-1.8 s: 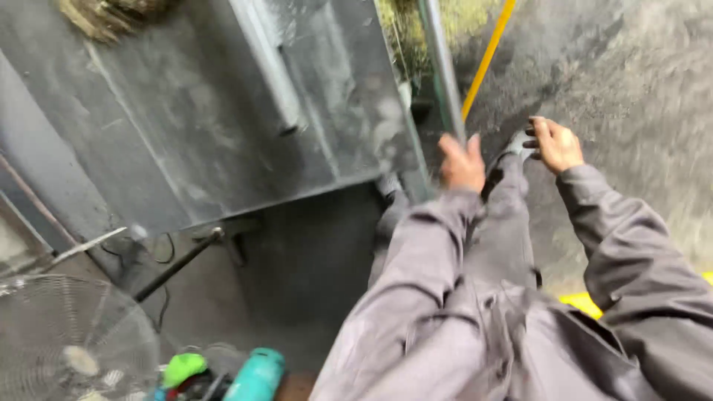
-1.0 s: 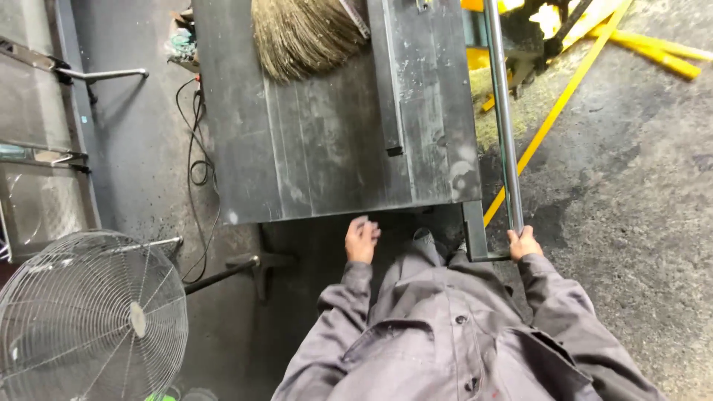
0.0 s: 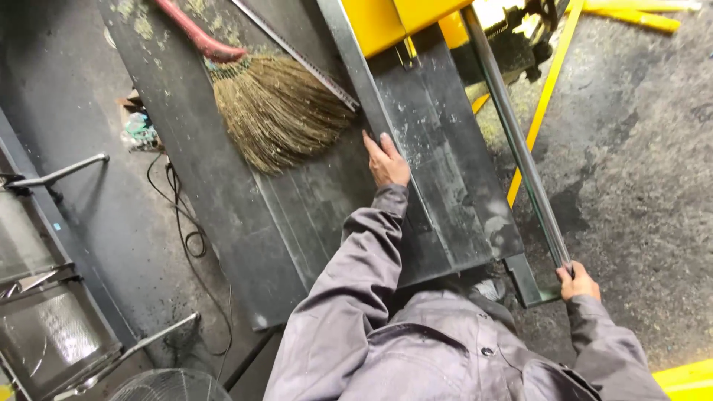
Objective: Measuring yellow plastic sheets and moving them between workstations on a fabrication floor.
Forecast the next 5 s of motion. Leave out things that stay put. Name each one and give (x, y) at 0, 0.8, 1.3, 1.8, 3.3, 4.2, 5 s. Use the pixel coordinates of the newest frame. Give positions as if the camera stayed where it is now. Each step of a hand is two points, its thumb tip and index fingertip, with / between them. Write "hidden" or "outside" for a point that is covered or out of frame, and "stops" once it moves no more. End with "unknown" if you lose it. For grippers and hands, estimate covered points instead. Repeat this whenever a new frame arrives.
large yellow plastic sheet: (432, 11) (432, 11) (432, 11) (516, 47) (586, 135) (612, 240) (644, 289)
long yellow plastic strip: (373, 22) (373, 22) (373, 22) (373, 22) (442, 155) (463, 231) (481, 267)
left hand: (383, 134)/(363, 128) (384, 123)/(372, 118) (387, 121)/(378, 115) (390, 126)/(376, 118) (453, 150)/(430, 84) (482, 255)/(482, 181) (506, 318)/(512, 259)
right hand: (557, 270)/(568, 263) (570, 261)/(578, 252) (542, 72)/(545, 72) (470, 27)/(489, 1) (523, 177)/(537, 146) (550, 278)/(564, 250) (543, 371)/(562, 361)

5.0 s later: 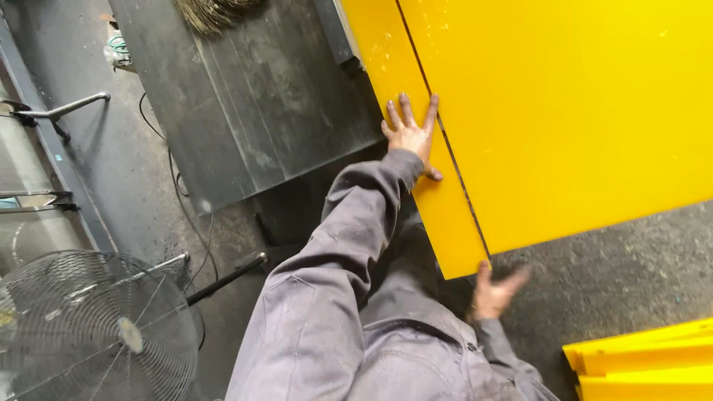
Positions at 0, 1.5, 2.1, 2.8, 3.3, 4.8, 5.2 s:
long yellow plastic strip: (418, 136) outside outside hidden hidden hidden hidden
left hand: (438, 182)/(432, 97) outside (543, 143)/(529, 145) (382, 251)/(383, 250) (371, 292)/(372, 288) (321, 76)/(334, 91) (325, 62)/(340, 78)
right hand: (489, 260)/(518, 258) outside outside (644, 363)/(633, 356) (587, 294)/(584, 293) (518, 164)/(528, 168) (507, 155)/(511, 150)

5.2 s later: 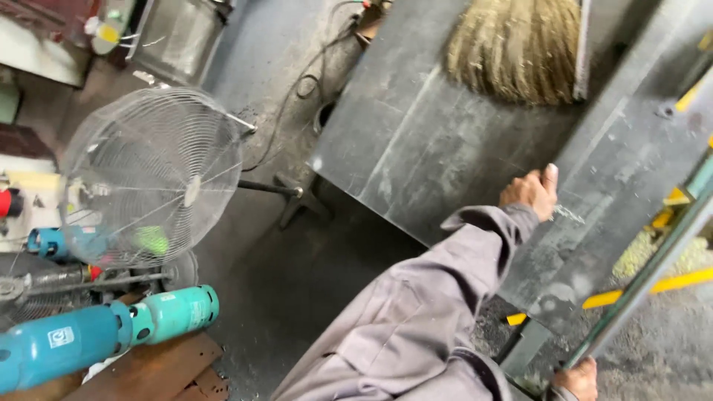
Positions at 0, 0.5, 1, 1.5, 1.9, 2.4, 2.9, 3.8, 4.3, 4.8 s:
left hand: (554, 166)/(543, 180) (562, 173)/(548, 183) stops
right hand: (573, 365)/(580, 363) (587, 372)/(580, 370) (587, 373)/(577, 371) (590, 373)/(575, 371) (590, 374)/(573, 374) (590, 373)/(574, 373) (588, 372)/(572, 371) (586, 372)/(569, 377) (587, 373)/(576, 371) (585, 373)/(569, 374)

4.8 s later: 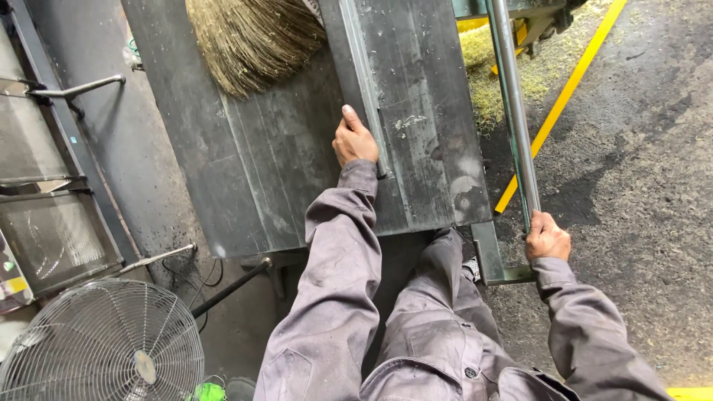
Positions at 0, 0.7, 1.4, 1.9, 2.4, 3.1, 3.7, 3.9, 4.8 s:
large yellow plastic sheet: hidden hidden hidden hidden (485, 9) outside (528, 14) (541, 32) (551, 104)
long yellow plastic strip: hidden hidden hidden (374, 22) (374, 22) (374, 22) (374, 22) (374, 22) (405, 114)
left hand: (346, 106)/(350, 113) (346, 105)/(354, 118) (342, 104)/(349, 115) (347, 101)/(352, 108) (349, 97)/(352, 100) (349, 95)/(348, 92) (358, 94)/(328, 81) (397, 73)/(363, 29) (417, 101)/outside
right hand: (536, 214)/(533, 222) (534, 212)/(532, 218) (533, 211)/(530, 219) (537, 210)/(535, 209) (536, 190)/(544, 183) (407, 18)/outside (418, 82)/(442, 43) (426, 108)/(449, 70) (451, 199)/(468, 169)

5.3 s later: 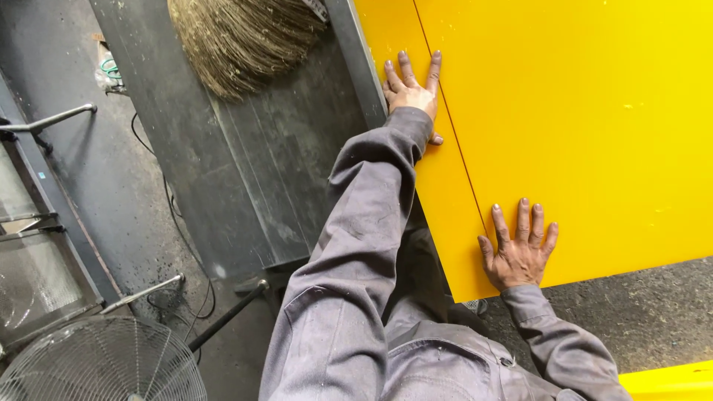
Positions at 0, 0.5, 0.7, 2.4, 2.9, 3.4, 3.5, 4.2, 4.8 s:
large yellow plastic sheet: (585, 136) (603, 184) outside stops
long yellow plastic strip: (429, 150) (449, 189) (456, 209) outside outside outside outside hidden hidden
left hand: (439, 144)/(433, 52) (452, 198)/(454, 115) (466, 236)/(470, 161) outside outside (475, 161)/(466, 171) (453, 189)/(447, 187) (381, 203)/(386, 207) outside/(368, 22)
right hand: (482, 238)/(497, 208) (500, 289)/(514, 266) (512, 348)/(560, 356) outside outside (526, 368)/(507, 364) (538, 375)/(525, 369) (628, 286)/(618, 283) (563, 140)/(569, 131)

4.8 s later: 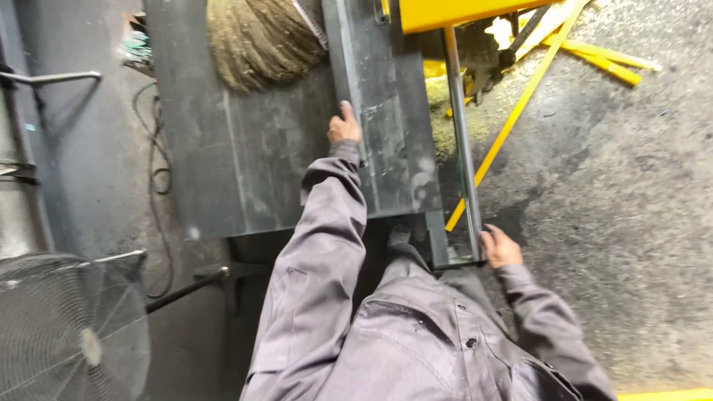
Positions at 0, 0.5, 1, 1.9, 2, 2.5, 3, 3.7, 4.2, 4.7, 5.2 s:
left hand: (344, 94)/(339, 109) (350, 83)/(346, 103) (348, 89)/(351, 110) stops
right hand: (483, 229)/(489, 221) (491, 208)/(495, 209) (487, 206)/(493, 212) (491, 208)/(495, 215) stops

